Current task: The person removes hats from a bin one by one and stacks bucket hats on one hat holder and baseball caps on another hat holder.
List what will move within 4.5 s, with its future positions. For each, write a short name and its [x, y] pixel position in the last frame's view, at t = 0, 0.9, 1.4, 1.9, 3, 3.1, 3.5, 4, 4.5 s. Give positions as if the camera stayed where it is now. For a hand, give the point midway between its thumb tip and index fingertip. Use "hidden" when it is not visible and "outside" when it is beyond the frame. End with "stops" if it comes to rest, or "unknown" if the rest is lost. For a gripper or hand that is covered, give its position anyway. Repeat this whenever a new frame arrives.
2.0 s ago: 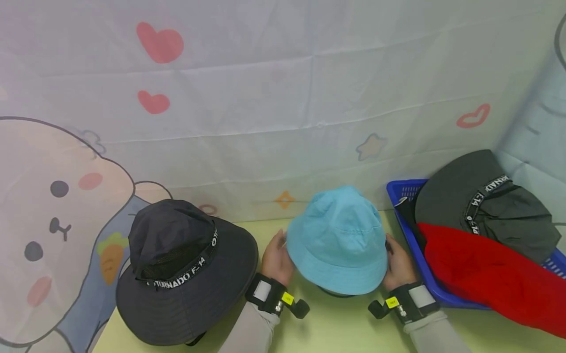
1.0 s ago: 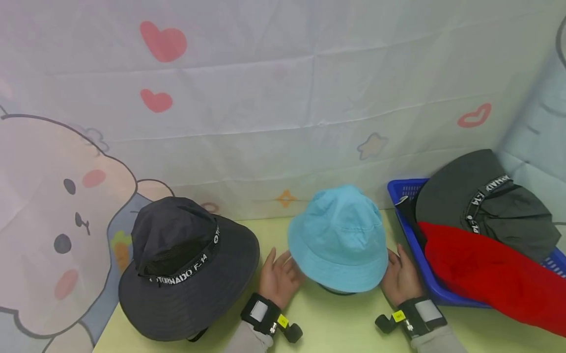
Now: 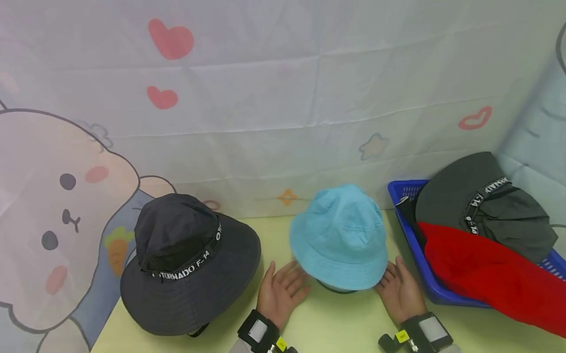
left hand: [293, 255] [294, 270] [298, 270] [298, 270] [302, 244] [303, 242] [305, 236] [302, 233] [299, 233]
right hand: [386, 250] [384, 267] [379, 273] [384, 280] [462, 266] [470, 266] [486, 270] [492, 282] [500, 277]

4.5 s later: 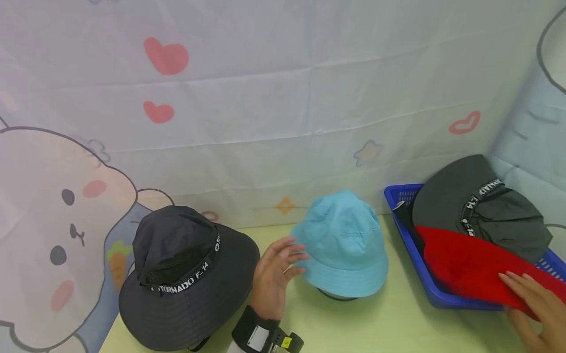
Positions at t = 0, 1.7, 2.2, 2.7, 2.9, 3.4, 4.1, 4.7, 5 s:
red bucket hat: [491, 271] hidden hidden [455, 295] [441, 294] [401, 296] [395, 302] [388, 308] [380, 307]
left hand: [298, 240] [299, 241] [300, 242] [307, 245] [313, 248] [337, 262] [351, 277] [354, 288] [354, 290]

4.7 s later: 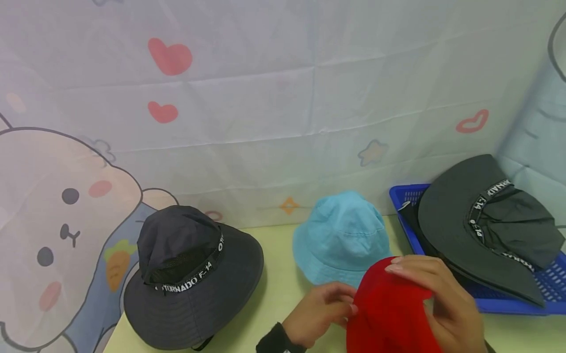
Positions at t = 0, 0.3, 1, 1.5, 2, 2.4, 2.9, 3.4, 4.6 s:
red bucket hat: [393, 312] [385, 310] [382, 303] [379, 298] [365, 307] [351, 315] [344, 313] [346, 314] [352, 291]
left hand: [358, 289] [358, 292] [353, 290] [355, 287] [351, 282] [348, 279] [339, 273] [337, 273] [322, 258]
right hand: [397, 271] [385, 275] [395, 258] unknown

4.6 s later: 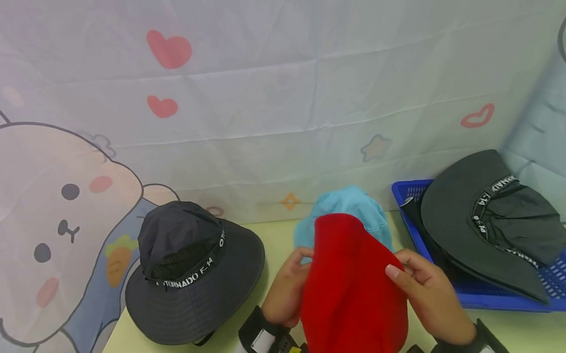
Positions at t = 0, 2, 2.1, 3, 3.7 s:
red bucket hat: [354, 287] [356, 269] stops
left hand: [323, 255] [292, 236] [291, 236] [283, 233] [286, 233]

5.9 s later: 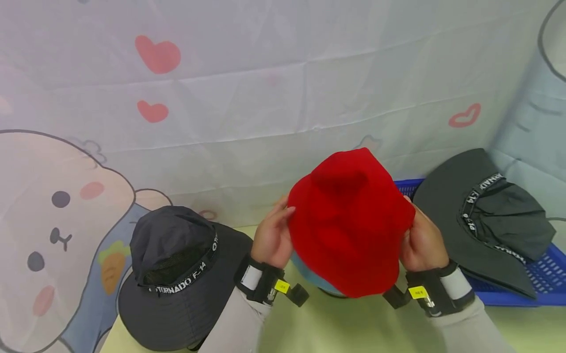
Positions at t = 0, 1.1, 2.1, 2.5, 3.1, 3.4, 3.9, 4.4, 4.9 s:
red bucket hat: [349, 223] [340, 212] [341, 225] [339, 230] [337, 235] [336, 238] stops
left hand: [300, 194] [295, 192] [299, 208] [300, 213] [304, 220] [304, 221] [305, 222] stops

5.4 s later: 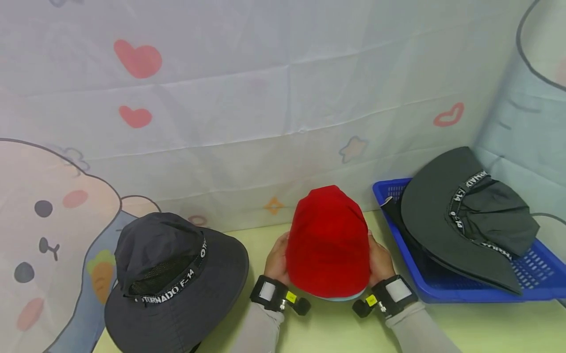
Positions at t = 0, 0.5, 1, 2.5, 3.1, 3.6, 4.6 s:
left hand: [299, 229] [301, 230] [296, 231] [292, 261] [293, 272] [296, 286] [298, 294]
right hand: [363, 225] [362, 226] [367, 228] [380, 254] [380, 267] [376, 283] [404, 294]

